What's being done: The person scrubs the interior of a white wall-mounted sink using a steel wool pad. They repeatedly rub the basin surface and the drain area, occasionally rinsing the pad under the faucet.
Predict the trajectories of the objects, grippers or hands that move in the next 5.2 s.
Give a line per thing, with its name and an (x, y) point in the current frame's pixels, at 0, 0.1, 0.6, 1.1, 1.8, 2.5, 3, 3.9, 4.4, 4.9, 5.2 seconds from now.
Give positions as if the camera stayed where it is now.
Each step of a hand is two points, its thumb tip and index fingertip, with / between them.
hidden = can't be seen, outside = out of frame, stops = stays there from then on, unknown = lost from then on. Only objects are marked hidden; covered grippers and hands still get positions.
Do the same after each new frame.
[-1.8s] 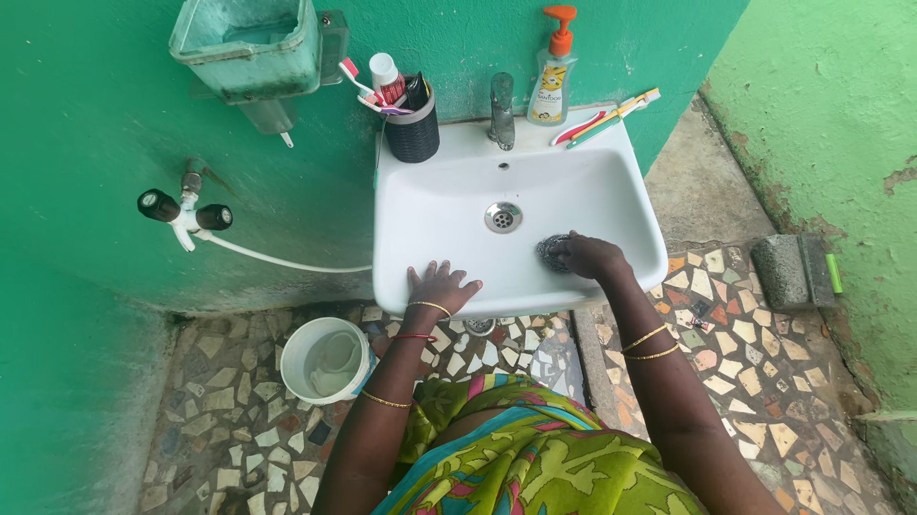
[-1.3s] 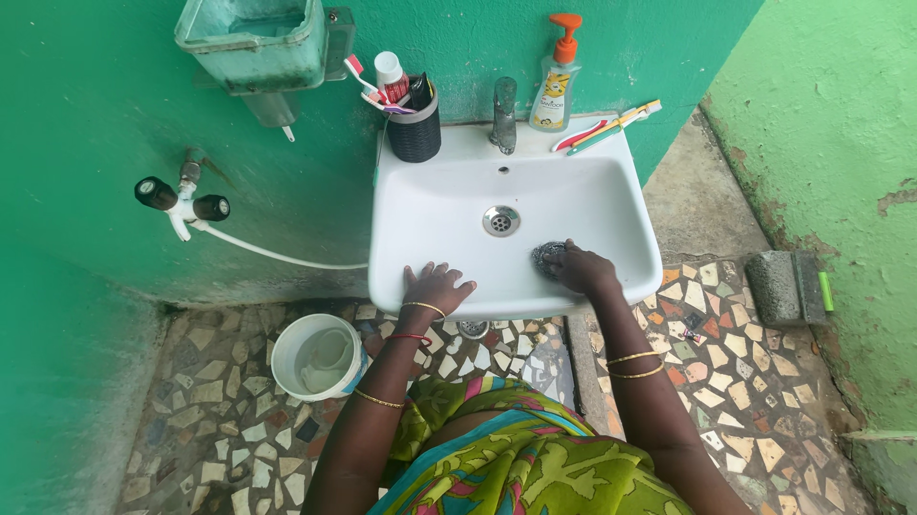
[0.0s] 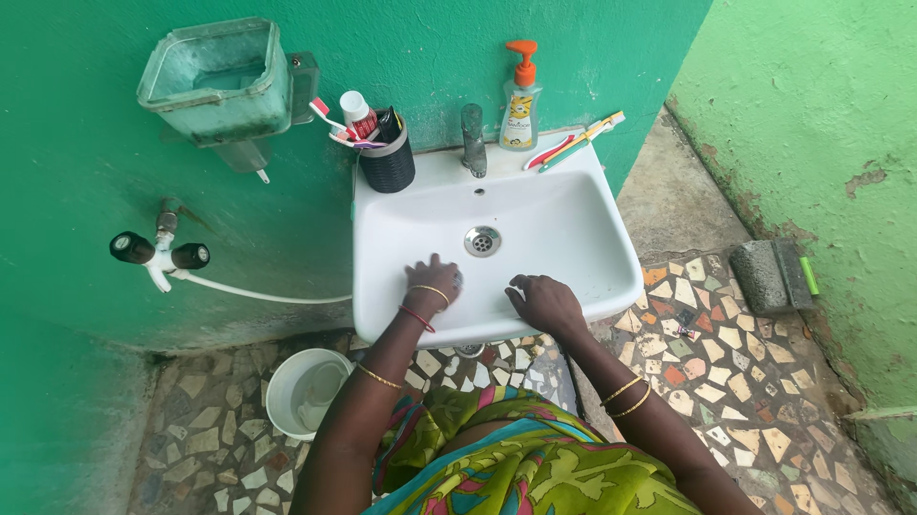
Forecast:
steel wool scrubbing pad: (486, 291) (486, 292) (496, 305) (485, 313) (431, 299) (524, 299) (542, 298) (532, 298) (504, 307) (453, 278) (492, 274)
left hand: (454, 287)/(454, 267) (483, 305)/(484, 278) (495, 317)/(494, 292) (480, 325)/(480, 297) (447, 313)/(433, 290) (491, 347)/(479, 293) (493, 344)/(474, 312) (494, 343)/(474, 312) (496, 323)/(494, 296) (468, 292)/(452, 274) (491, 296)/(483, 276)
right hand: (509, 289)/(515, 285) (509, 291)/(515, 287) (510, 291)/(516, 289) (511, 290)/(516, 289) (509, 290)/(516, 282) (509, 304)/(521, 296) (530, 299)/(538, 291) (522, 298)/(531, 290) (515, 285)/(516, 267) (528, 282)/(532, 277) (531, 282)/(533, 269)

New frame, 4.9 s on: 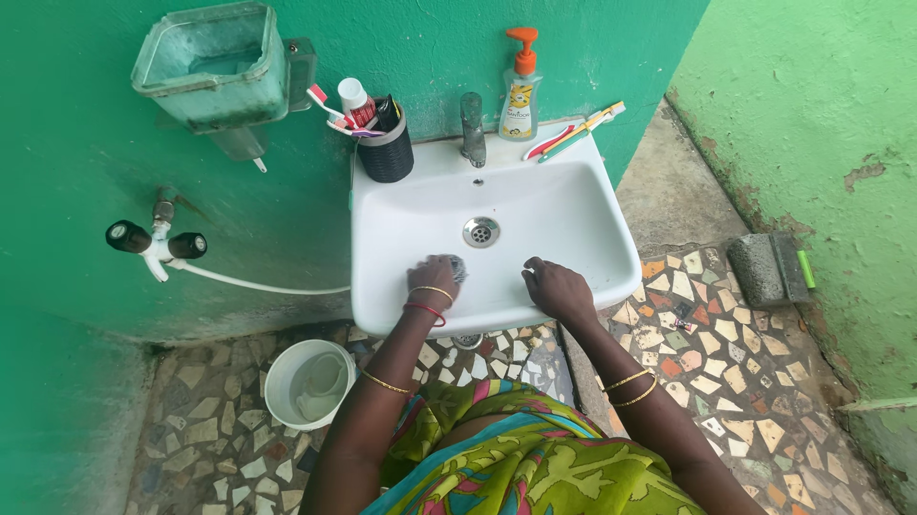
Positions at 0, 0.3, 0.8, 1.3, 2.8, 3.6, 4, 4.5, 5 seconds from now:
steel wool scrubbing pad: (451, 269) (491, 264) (509, 288) (530, 277) (530, 290) (464, 305) (477, 297) (505, 286) (507, 283)
left hand: (467, 283)/(451, 265) (490, 286)/(481, 267) (514, 308)/(501, 281) (488, 307)/(484, 295) (424, 302)/(418, 298) (425, 312)/(427, 298) (389, 434)/(394, 394) (372, 388)/(385, 366) (548, 450)/(594, 449)
right hand: (526, 272)/(530, 267) (529, 272)/(531, 259) (514, 286)/(510, 268) (524, 290)/(541, 276) (530, 291)/(544, 284) (478, 308)/(484, 292) (488, 301)/(491, 283) (509, 293)/(508, 276) (513, 290)/(511, 273)

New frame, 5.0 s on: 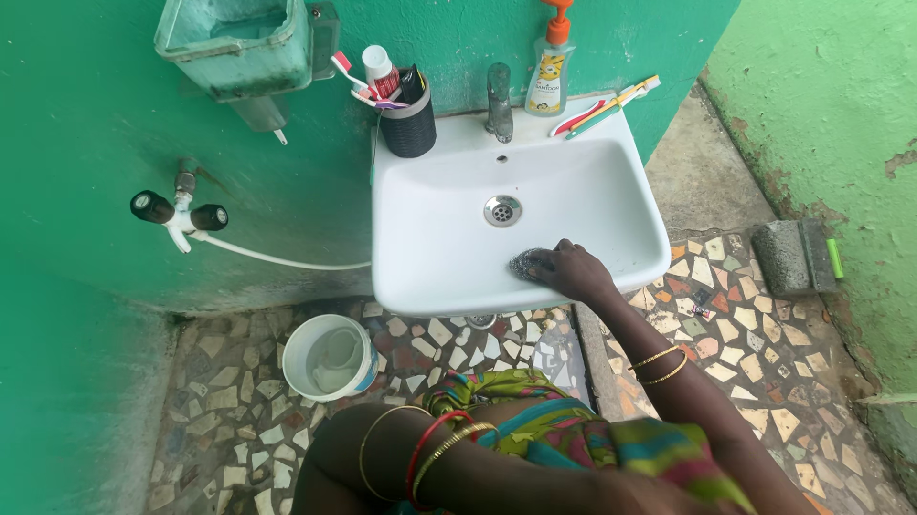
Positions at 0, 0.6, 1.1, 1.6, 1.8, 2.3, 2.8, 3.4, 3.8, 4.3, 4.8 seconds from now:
steel wool scrubbing pad: (530, 265) (537, 266) (522, 267) (536, 259) (544, 258) (490, 278) (530, 261) (539, 262) (552, 260) (499, 276) (492, 239)
left hand: (594, 436)/(643, 438) outside outside outside/(563, 508) (380, 345)/(398, 325) (409, 457)/(419, 463) (441, 456)/(435, 423) (417, 340)/(413, 333) (481, 283)/(469, 275) (473, 288)/(485, 270) (484, 255)/(483, 240)
right hand: (536, 272)/(534, 255) (538, 273)/(533, 266) (520, 272)/(520, 262) (538, 262)/(538, 253) (547, 266)/(550, 256) (503, 280)/(499, 268) (533, 270)/(537, 256) (528, 274)/(542, 254) (542, 273)/(558, 256) (524, 279)/(519, 259) (528, 270)/(532, 253)

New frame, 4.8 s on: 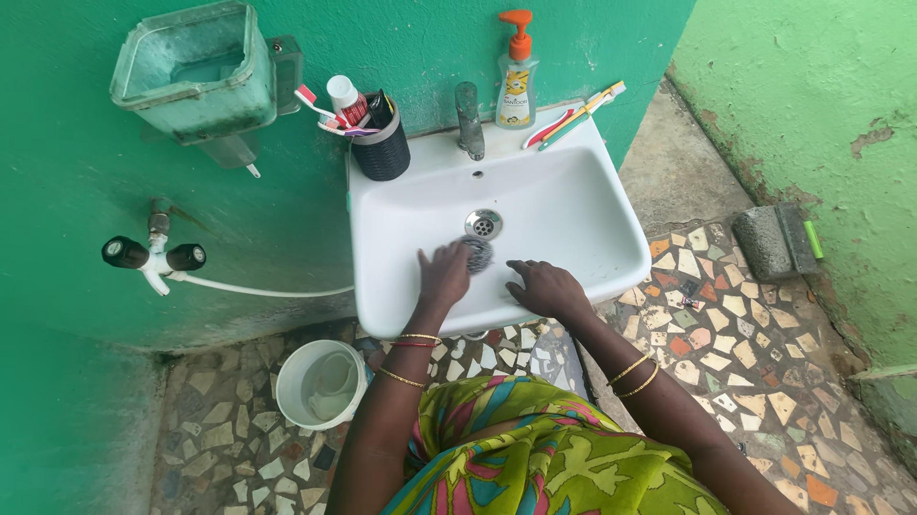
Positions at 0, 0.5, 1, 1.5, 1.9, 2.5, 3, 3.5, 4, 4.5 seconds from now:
steel wool scrubbing pad: (473, 255) (443, 255) (480, 259) (500, 277) (462, 275) (429, 248) (481, 264) (434, 247) (418, 244) (440, 247)
left hand: (466, 271)/(464, 257) (466, 274)/(446, 255) (485, 286)/(471, 261) (481, 276)/(470, 272) (472, 280)/(452, 273) (463, 282)/(446, 250) (477, 291)/(466, 254) (460, 280)/(443, 252) (454, 280)/(439, 251) (467, 287)/(455, 261)

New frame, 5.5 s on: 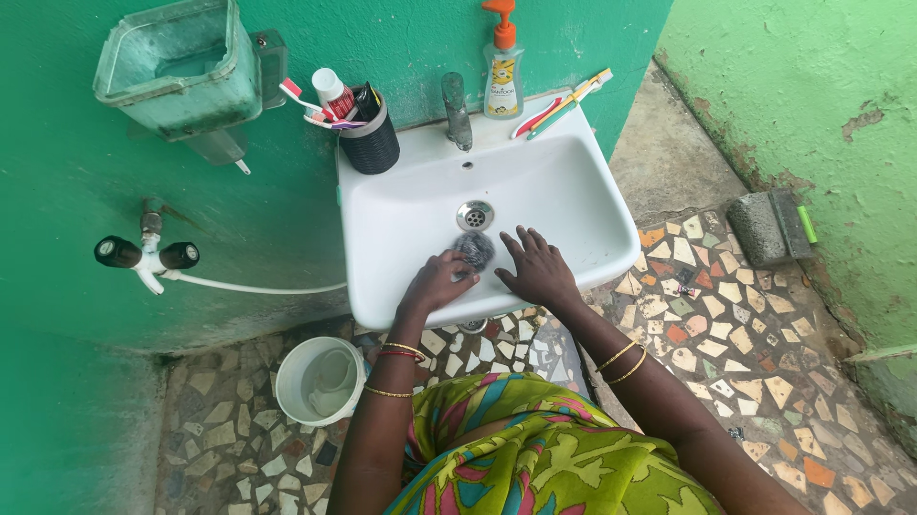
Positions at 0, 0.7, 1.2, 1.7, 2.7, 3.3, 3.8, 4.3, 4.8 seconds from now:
steel wool scrubbing pad: (471, 252) (492, 262) (477, 275) (463, 276) (467, 276) (516, 247) (532, 233) (512, 240) (437, 260)
left hand: (471, 274)/(460, 269) (475, 271)/(475, 266) (438, 281)/(421, 270) (424, 273)/(418, 276) (427, 277)/(420, 282) (426, 277)/(418, 283) (425, 277)/(419, 284) (428, 280)/(419, 283) (474, 280)/(465, 262)
right hand: (496, 273)/(505, 234) (490, 289)/(483, 269) (483, 288)/(480, 274) (476, 288)/(471, 277) (486, 286)/(483, 278) (506, 270)/(507, 262) (516, 258)/(521, 243) (498, 269)/(501, 255) (514, 239)/(517, 246)

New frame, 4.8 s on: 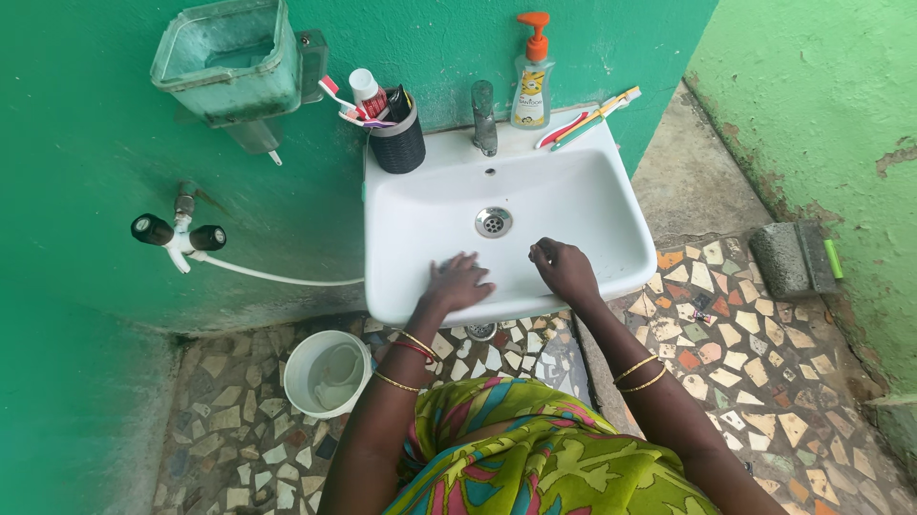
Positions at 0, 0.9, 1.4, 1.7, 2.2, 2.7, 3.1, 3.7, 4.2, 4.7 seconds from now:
steel wool scrubbing pad: (454, 265) (500, 276) (502, 277) (510, 272) (540, 211) (536, 280) (573, 279) (590, 274) (569, 277) (572, 274)
left hand: (489, 287)/(481, 269) (501, 292)/(502, 262) (492, 272)/(493, 252) (483, 275)/(480, 273) (485, 277)/(482, 278) (486, 281)/(477, 279) (482, 290)/(472, 297) (476, 295)/(468, 306) stops
right hand: (532, 250)/(534, 258) (516, 270)/(520, 256) (503, 288)/(498, 261) (513, 285)/(520, 269) (540, 235)/(541, 209) (525, 271)/(541, 270) (561, 286)/(576, 272) (583, 283)/(589, 270) (563, 287)/(572, 274) (560, 286)/(570, 273)

